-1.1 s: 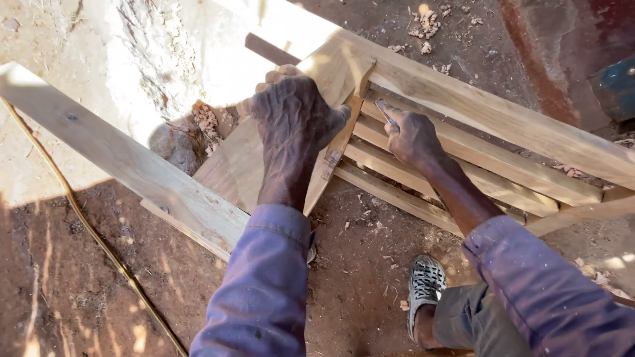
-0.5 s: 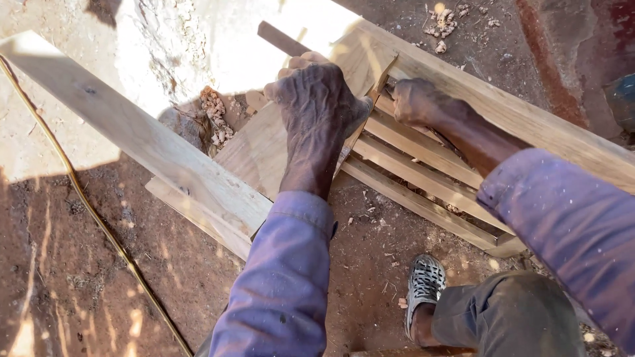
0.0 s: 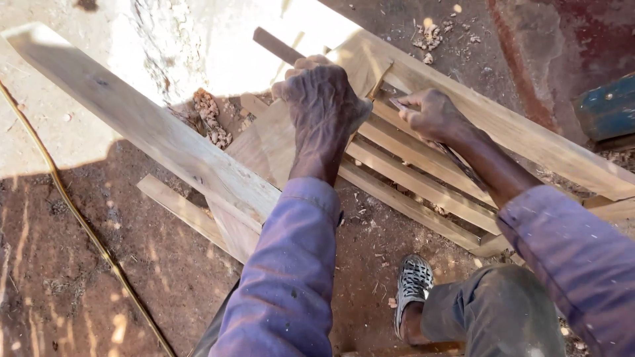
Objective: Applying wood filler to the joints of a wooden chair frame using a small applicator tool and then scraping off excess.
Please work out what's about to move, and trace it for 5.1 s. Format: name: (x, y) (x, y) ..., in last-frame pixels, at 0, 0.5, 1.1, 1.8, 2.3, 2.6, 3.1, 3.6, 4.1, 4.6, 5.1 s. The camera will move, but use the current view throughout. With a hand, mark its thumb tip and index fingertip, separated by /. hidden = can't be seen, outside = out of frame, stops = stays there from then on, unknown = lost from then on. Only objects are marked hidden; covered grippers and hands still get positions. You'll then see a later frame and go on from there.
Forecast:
wooden chair frame: (352, 134) (355, 134) (352, 138) (354, 136) (357, 137) (361, 131) (366, 123) (364, 126) stops
thin metal applicator tool: (437, 141) (411, 136) (404, 137) (403, 155) (432, 229) (407, 159) (415, 155) (417, 155) (412, 149) (412, 153) (384, 180)
flat dark brown stick: (280, 48) (277, 49) (272, 53) (278, 54) (291, 52) (301, 45) (306, 43) (302, 45) (305, 44) (303, 45) (298, 44)
left hand: (358, 94)/(324, 91) (356, 96)/(301, 71) (358, 94)/(304, 78) (336, 102)/(308, 89) (353, 110)/(316, 84) (351, 108)/(314, 83) (367, 103)/(316, 78) (362, 107)/(315, 79) (366, 107)/(314, 75) (362, 103)/(315, 74) (356, 105)/(315, 81)
right hand: (403, 114)/(395, 104) (391, 108)/(391, 95) (387, 111)/(385, 120) (375, 126)/(371, 128) (409, 182)/(405, 171) (391, 120)/(388, 107) (390, 120)/(385, 118) (393, 122)/(385, 106) (396, 122)/(394, 130) (391, 119)/(387, 108) (363, 149)/(360, 148)

